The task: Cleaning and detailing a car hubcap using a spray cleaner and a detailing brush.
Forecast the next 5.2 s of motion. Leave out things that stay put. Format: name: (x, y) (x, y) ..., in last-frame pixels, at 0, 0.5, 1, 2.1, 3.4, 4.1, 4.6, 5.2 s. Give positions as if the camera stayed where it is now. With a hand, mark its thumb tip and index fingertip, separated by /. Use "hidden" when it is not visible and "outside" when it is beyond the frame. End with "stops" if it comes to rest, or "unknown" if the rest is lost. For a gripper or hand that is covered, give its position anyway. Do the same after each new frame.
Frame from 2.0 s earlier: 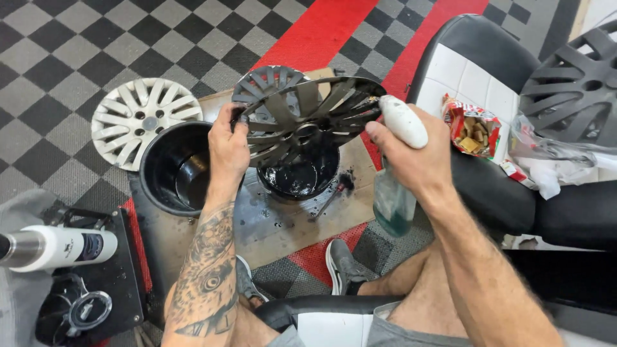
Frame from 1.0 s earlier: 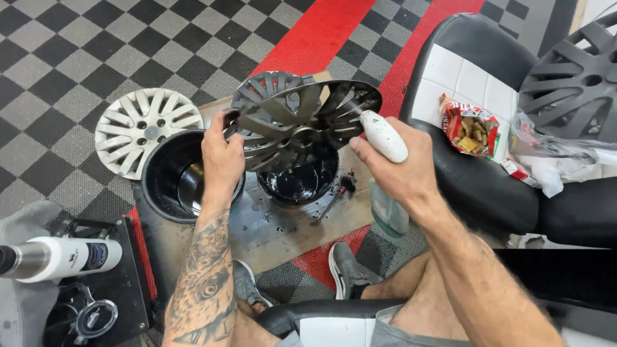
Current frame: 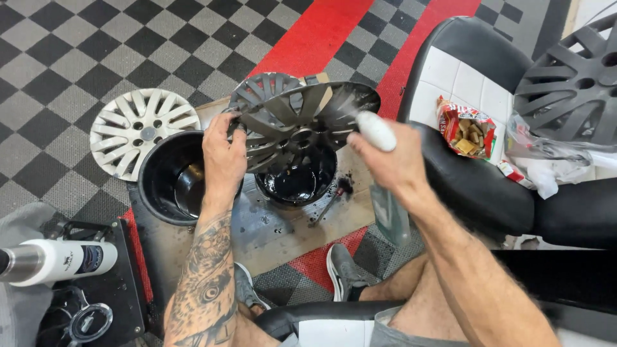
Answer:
left hand: (240, 131)/(243, 116) (233, 134)/(236, 121) (237, 134)/(241, 121) (248, 130)/(254, 117) (245, 129)/(252, 118) (237, 139)/(242, 127) (249, 158)/(237, 117) (258, 145)/(251, 110)
right hand: (349, 140)/(366, 147) (343, 146)/(360, 150) (339, 137)/(359, 143) (349, 139)/(367, 150) (352, 152)/(370, 161) (344, 140)/(359, 144) (347, 148)/(361, 152) (349, 141)/(360, 145)

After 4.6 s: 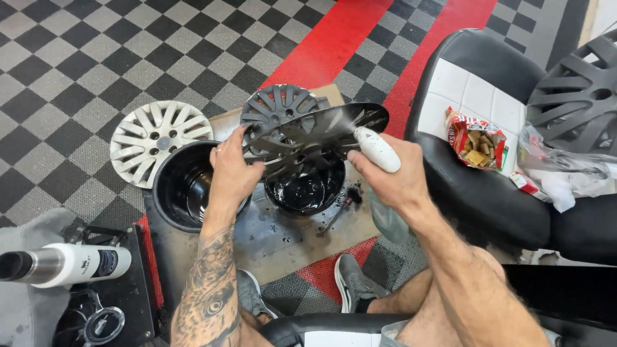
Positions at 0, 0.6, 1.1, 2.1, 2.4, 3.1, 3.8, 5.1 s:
spray bottle with white trigger head: (385, 186) (385, 182) (392, 176) (392, 175) (392, 169) (395, 186) (391, 168) (401, 169)
left hand: (259, 167)/(248, 128) (267, 154)/(261, 121) (264, 138)/(269, 122) (262, 137)/(267, 133) (255, 140)/(262, 133) (244, 147)/(252, 137) (256, 151)/(256, 116) (276, 132)/(268, 115)
right hand: (353, 158)/(367, 163) (355, 152)/(366, 155) (358, 140)/(373, 146) (357, 134)/(374, 141) (360, 132)/(380, 136) (363, 156)/(377, 161) (362, 130)/(379, 139) (379, 150)/(402, 103)

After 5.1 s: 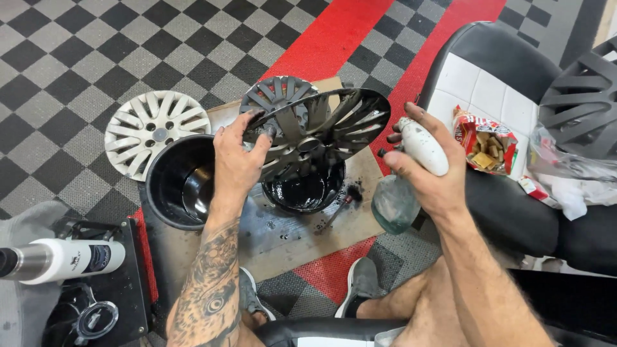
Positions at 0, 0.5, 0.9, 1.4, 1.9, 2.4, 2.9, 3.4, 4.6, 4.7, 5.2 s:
spray bottle with white trigger head: (405, 178) (420, 200) (413, 196) (412, 191) (401, 196) (403, 181) (401, 190) (415, 174) (404, 195) (414, 183) (417, 185)
left hand: (270, 133)/(262, 113) (248, 134)/(255, 132) (256, 137)/(258, 129) (263, 144)/(251, 117) (257, 134)/(257, 113) (252, 138)/(254, 120) (245, 136)/(250, 122) (264, 142)/(259, 115) (238, 144)/(247, 126) (233, 145)/(243, 126) (256, 136)/(253, 121)
right hand: (382, 157)/(409, 105) (374, 171)/(383, 143) (376, 157)/(380, 134) (372, 153)/(382, 120) (361, 157)/(367, 130) (361, 152)/(375, 115) (366, 153)/(377, 125) (387, 136)/(402, 106) (377, 157)/(391, 132) (389, 142)/(411, 115) (396, 150)/(411, 127)

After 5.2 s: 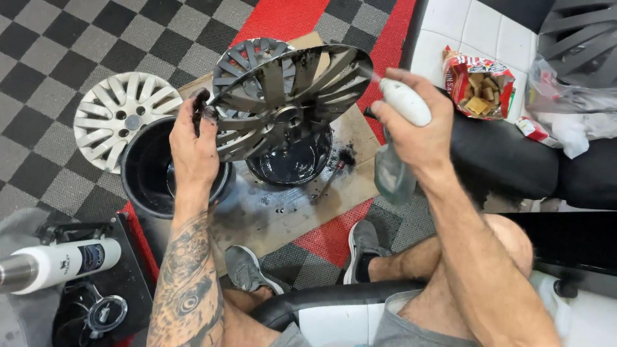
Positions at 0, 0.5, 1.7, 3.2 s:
wet black hubcap: (288, 103) (284, 106) (274, 99) (274, 99)
spray bottle with white trigger head: (399, 143) (410, 139) (377, 156) (394, 147)
left hand: (207, 110)/(209, 93) (204, 115)/(209, 97) (192, 152)/(201, 125) (198, 158)/(209, 140)
right hand: (372, 106)/(387, 76) (385, 90)/(396, 66) (333, 117)/(337, 91) (361, 96)/(370, 70)

